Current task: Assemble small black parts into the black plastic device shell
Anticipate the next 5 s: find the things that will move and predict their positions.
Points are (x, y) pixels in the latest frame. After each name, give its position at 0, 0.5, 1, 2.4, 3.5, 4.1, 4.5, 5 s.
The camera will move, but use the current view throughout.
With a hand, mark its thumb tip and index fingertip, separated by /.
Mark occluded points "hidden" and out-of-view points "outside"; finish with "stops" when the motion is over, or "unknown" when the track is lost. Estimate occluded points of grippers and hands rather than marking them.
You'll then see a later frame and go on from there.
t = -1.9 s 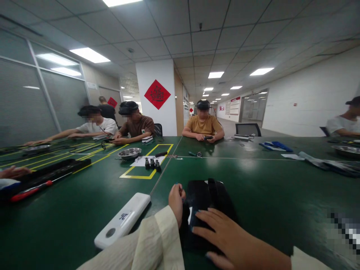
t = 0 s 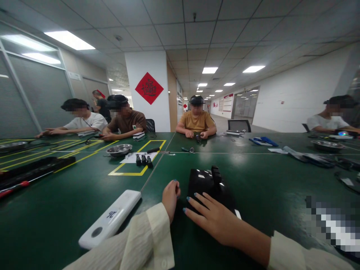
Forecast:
glossy black plastic shell: (211, 194) (204, 200) (222, 197) (275, 182) stops
small black hinge bracket: (217, 176) (206, 182) (220, 178) (273, 166) (275, 165) (273, 159) (210, 174) (193, 186)
left hand: (177, 182)/(178, 189) (176, 182)/(176, 189) (177, 182)/(178, 189) (179, 183)/(180, 190) (180, 183)/(181, 190) (181, 182)/(181, 191) (199, 214)/(203, 216) (207, 234)/(214, 234)
right hand: (202, 225)/(186, 214) (195, 245)/(177, 233) (198, 222)/(194, 212) (256, 182)/(247, 179) (270, 172)/(269, 165) (270, 168)/(266, 161) (216, 189)/(208, 178) unknown

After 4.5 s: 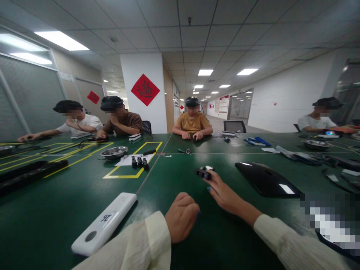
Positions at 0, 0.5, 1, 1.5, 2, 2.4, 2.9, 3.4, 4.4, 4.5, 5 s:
glossy black plastic shell: (268, 181) (268, 181) (270, 181) (269, 180) (261, 169) (213, 182) (209, 200) stops
small black hinge bracket: (205, 174) (188, 187) (167, 204) stops
left hand: (193, 214)/(198, 216) (201, 233)/(209, 233) (200, 232)/(207, 232) (201, 233)/(208, 234) (202, 236)/(209, 235) (202, 236)/(209, 237) (202, 238)/(209, 238) (203, 237)/(209, 236) (202, 239)/(207, 238) stops

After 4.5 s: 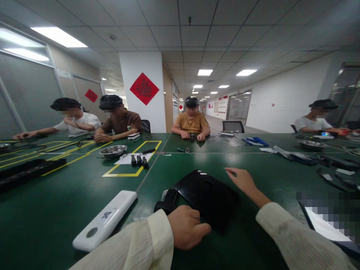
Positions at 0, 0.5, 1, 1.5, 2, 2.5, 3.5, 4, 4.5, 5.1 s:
glossy black plastic shell: (209, 197) (209, 197) (209, 197) (209, 197) (209, 197) (209, 197) (209, 197) (209, 197) (209, 197) (208, 204)
small black hinge bracket: (167, 201) (167, 201) (167, 201) (167, 203) (173, 189) (209, 167) (206, 171) (206, 174) (207, 176) (207, 181)
left hand: (201, 233)/(206, 233) (200, 234)/(205, 233) (206, 241)/(209, 241) (207, 238)/(210, 238) (203, 233)/(209, 232) (202, 230)/(203, 233) (201, 234)/(201, 235) stops
right hand: (229, 173)/(225, 170) (219, 178)/(214, 177) (193, 203)/(185, 189) (175, 214)/(166, 208) (180, 194)/(175, 186) (217, 165)/(213, 166) (213, 171)/(209, 166) (210, 173)/(206, 170) (224, 176)/(219, 170) (219, 186)/(215, 181)

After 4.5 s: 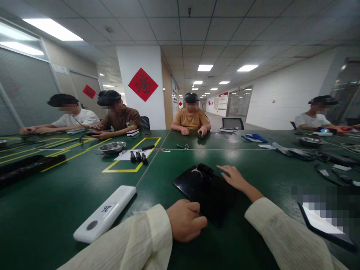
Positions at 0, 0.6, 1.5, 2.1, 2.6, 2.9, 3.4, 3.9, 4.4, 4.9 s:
glossy black plastic shell: (206, 192) (206, 199) (208, 201) stops
small black hinge bracket: (205, 172) (205, 177) (196, 181) (196, 181) hidden hidden hidden hidden hidden hidden
left hand: (198, 226)/(198, 228) (199, 227)/(199, 228) (195, 203)/(192, 205) (188, 187)/(191, 201) (191, 189)/(191, 202) (189, 186)/(188, 201) (189, 187)/(188, 203) (190, 188)/(189, 203) (190, 188)/(189, 203) (188, 187)/(189, 195)
right hand: (222, 171)/(217, 166) (217, 181)/(213, 177) (219, 164)/(216, 163) (194, 193)/(191, 191) (194, 193)/(194, 195) (194, 192)/(193, 192) (194, 192)/(192, 190) (196, 192)/(192, 191) (196, 191)/(192, 190) (197, 188)/(193, 188)

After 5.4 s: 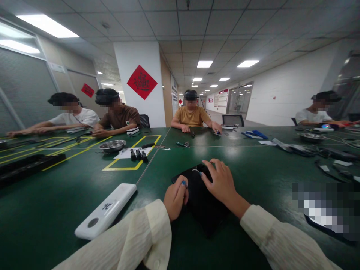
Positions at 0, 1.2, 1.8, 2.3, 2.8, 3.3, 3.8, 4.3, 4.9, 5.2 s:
glossy black plastic shell: (205, 197) (199, 182) (198, 182) (196, 182) (189, 186) stops
right hand: (204, 173)/(203, 162) (205, 175)/(203, 179) (205, 173)/(201, 174) stops

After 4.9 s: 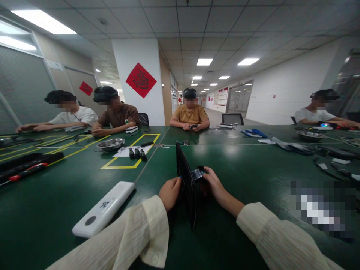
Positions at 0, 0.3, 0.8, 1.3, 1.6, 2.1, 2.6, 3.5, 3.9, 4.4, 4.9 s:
left hand: (181, 178)/(185, 187) (181, 178)/(185, 186) (181, 179)/(185, 186) (181, 180)/(185, 187) (179, 179)/(184, 188) (181, 178)/(184, 187) (180, 179)/(180, 182) (182, 181)/(179, 181) (179, 181)/(180, 175) (180, 179)/(180, 178) (180, 177)/(181, 183)

